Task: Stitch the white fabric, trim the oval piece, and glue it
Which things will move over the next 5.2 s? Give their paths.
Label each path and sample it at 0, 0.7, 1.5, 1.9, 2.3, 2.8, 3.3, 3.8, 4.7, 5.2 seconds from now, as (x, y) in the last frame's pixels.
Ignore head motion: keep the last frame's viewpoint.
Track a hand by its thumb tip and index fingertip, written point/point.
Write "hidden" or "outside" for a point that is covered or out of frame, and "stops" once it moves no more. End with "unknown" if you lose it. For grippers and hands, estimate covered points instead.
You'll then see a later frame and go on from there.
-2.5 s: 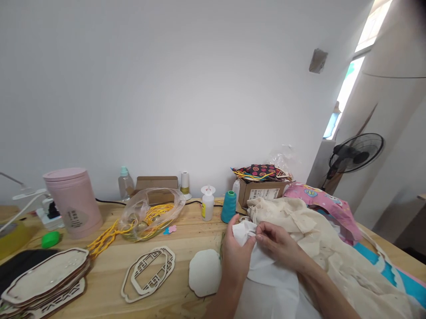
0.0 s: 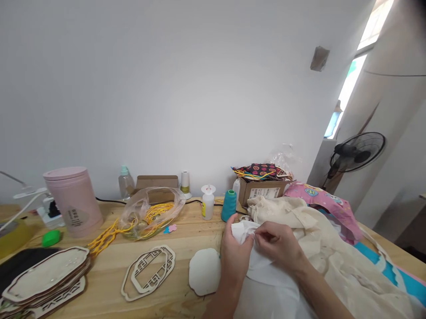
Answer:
right hand: (260, 235)/(256, 239) (257, 231)/(252, 234) (259, 234)/(256, 237) (260, 233)/(256, 237) (262, 235)/(258, 239) (258, 234)/(259, 238) (264, 230)/(264, 235) (258, 229)/(256, 226) (260, 236)/(255, 242) (256, 234)/(251, 238)

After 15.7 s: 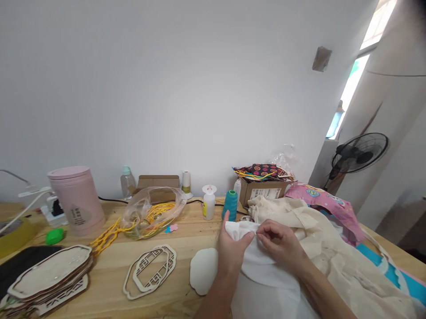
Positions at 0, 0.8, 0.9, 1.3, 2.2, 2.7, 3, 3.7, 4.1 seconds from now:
right hand: (259, 232)/(258, 238) (259, 234)/(257, 239) (259, 234)/(257, 239) (259, 235)/(259, 241) (261, 231)/(264, 239) (258, 231)/(259, 237) (260, 230)/(262, 238) (263, 229)/(266, 237) (274, 221)/(272, 224)

